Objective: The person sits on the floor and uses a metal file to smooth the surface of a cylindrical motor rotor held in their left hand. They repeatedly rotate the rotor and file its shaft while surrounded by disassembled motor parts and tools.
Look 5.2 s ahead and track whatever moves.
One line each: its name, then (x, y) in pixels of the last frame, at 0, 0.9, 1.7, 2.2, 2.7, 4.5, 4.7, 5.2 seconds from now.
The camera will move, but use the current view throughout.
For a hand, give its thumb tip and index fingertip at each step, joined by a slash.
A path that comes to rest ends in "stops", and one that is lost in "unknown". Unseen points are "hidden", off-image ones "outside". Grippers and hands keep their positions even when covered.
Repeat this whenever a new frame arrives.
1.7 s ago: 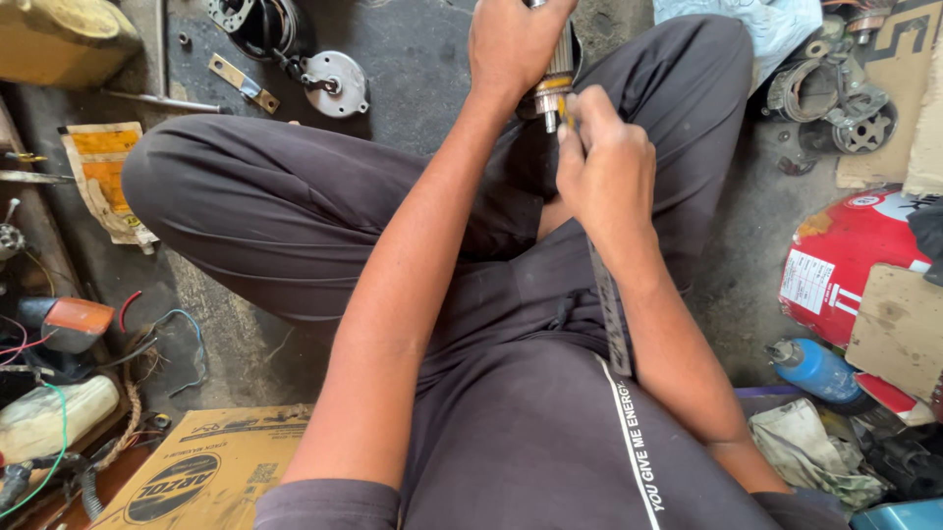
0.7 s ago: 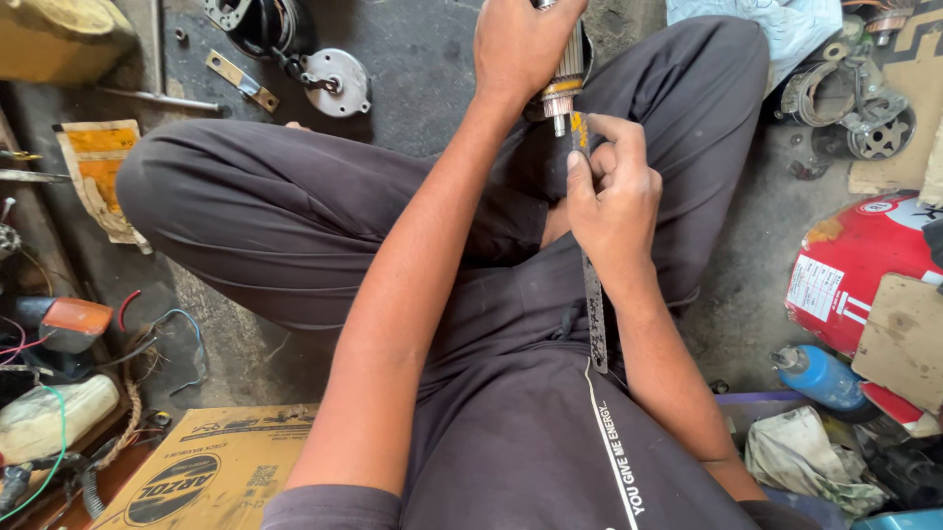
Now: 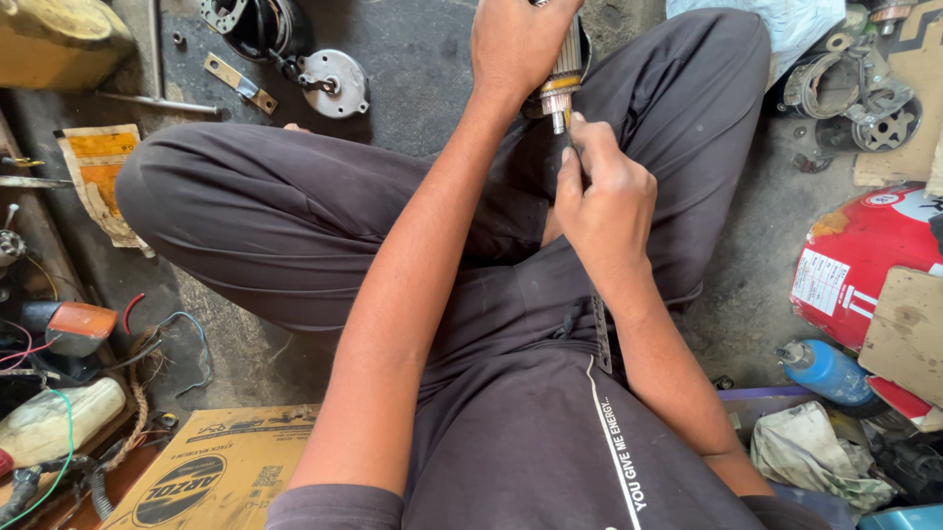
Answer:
cylindrical motor rotor with yellow band: (557, 35) (554, 37) (550, 26) (551, 24) (552, 31) (558, 28) (555, 23) (545, 11)
flat metal file (saw blade) with yellow tip: (592, 247) (565, 262) (544, 255) (523, 254) (505, 264) (491, 246) (528, 240) (721, 244)
left hand: outside/(544, 2) outside/(545, 2) outside/(542, 3) outside/(543, 8) outside outside/(548, 2) outside/(547, 4) outside
right hand: (569, 145)/(573, 127) (567, 134)/(572, 123) (568, 139)/(573, 120) (568, 142)/(573, 125) (566, 132)/(568, 122) (561, 129)/(566, 117) (569, 128)/(580, 113) (720, 130)/(723, 109)

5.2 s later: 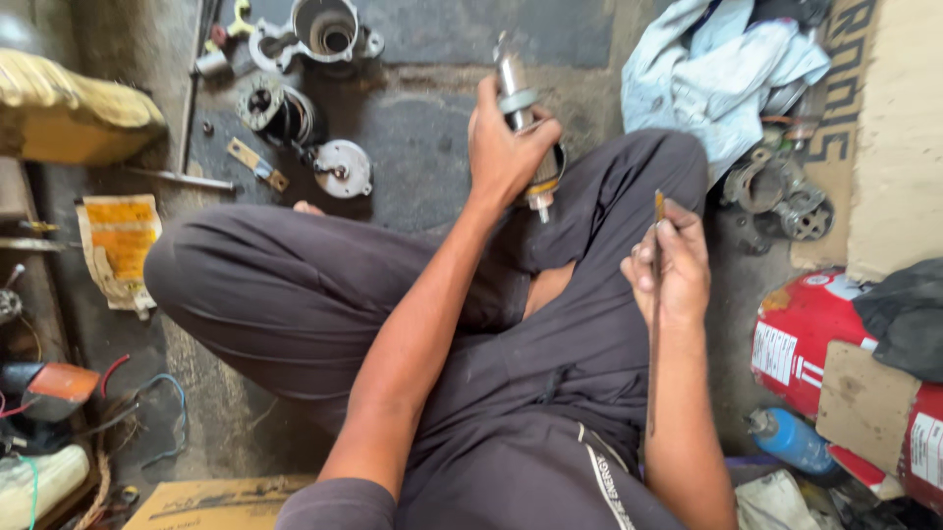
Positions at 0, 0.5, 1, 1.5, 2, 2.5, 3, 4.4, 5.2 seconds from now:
cylindrical motor rotor with yellow band: (525, 132) (511, 105) (543, 98) (472, 185) (425, 186) (456, 88) (439, 80) (446, 80) (352, 156)
flat metal file (saw blade) with yellow tip: (656, 312) (679, 302) (653, 326) (629, 348) (628, 326) (400, 399) (400, 399) (400, 399) (554, 306)
left hand: (549, 123)/(514, 88) (526, 79)/(482, 25) (586, 101)/outside (443, 254)/(542, 72) (381, 239)/(495, 50) (487, 47)/outside (486, 48)/outside (492, 72)/outside (282, 173)/(398, 23)
right hand: (666, 225)/(667, 209) (663, 212)/(661, 194) (663, 211)/(661, 191) (660, 195)/(667, 173) (661, 192)/(660, 181) (577, 244)/(611, 201) (515, 245)/(603, 221) (628, 218)/(549, 204) (552, 297)/(559, 277)

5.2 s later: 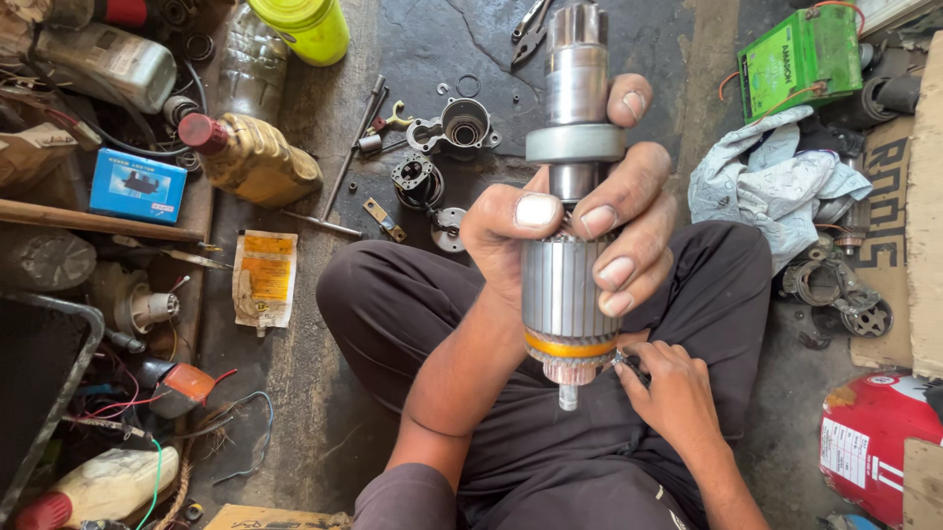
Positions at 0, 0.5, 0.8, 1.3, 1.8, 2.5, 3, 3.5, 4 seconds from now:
cylindrical motor rotor with yellow band: (572, 206) (619, 160) (625, 213) (626, 229) (616, 226) stops
flat metal file (saw blade) with yellow tip: (634, 368) (682, 361) (725, 372) (741, 359) (726, 356) (680, 366) (676, 366) (679, 374) (688, 377)
left hand: (533, 211)/(610, 138) (654, 160)/(638, 109) (656, 199)/(629, 173) (645, 218)/(618, 187) (646, 218)/(608, 193) stops
right hand: (620, 371)/(626, 353) (668, 366)/(675, 343) (701, 369)/(713, 338) (698, 357)/(711, 329) (679, 328)/(703, 278) (640, 341)/(643, 291) stops

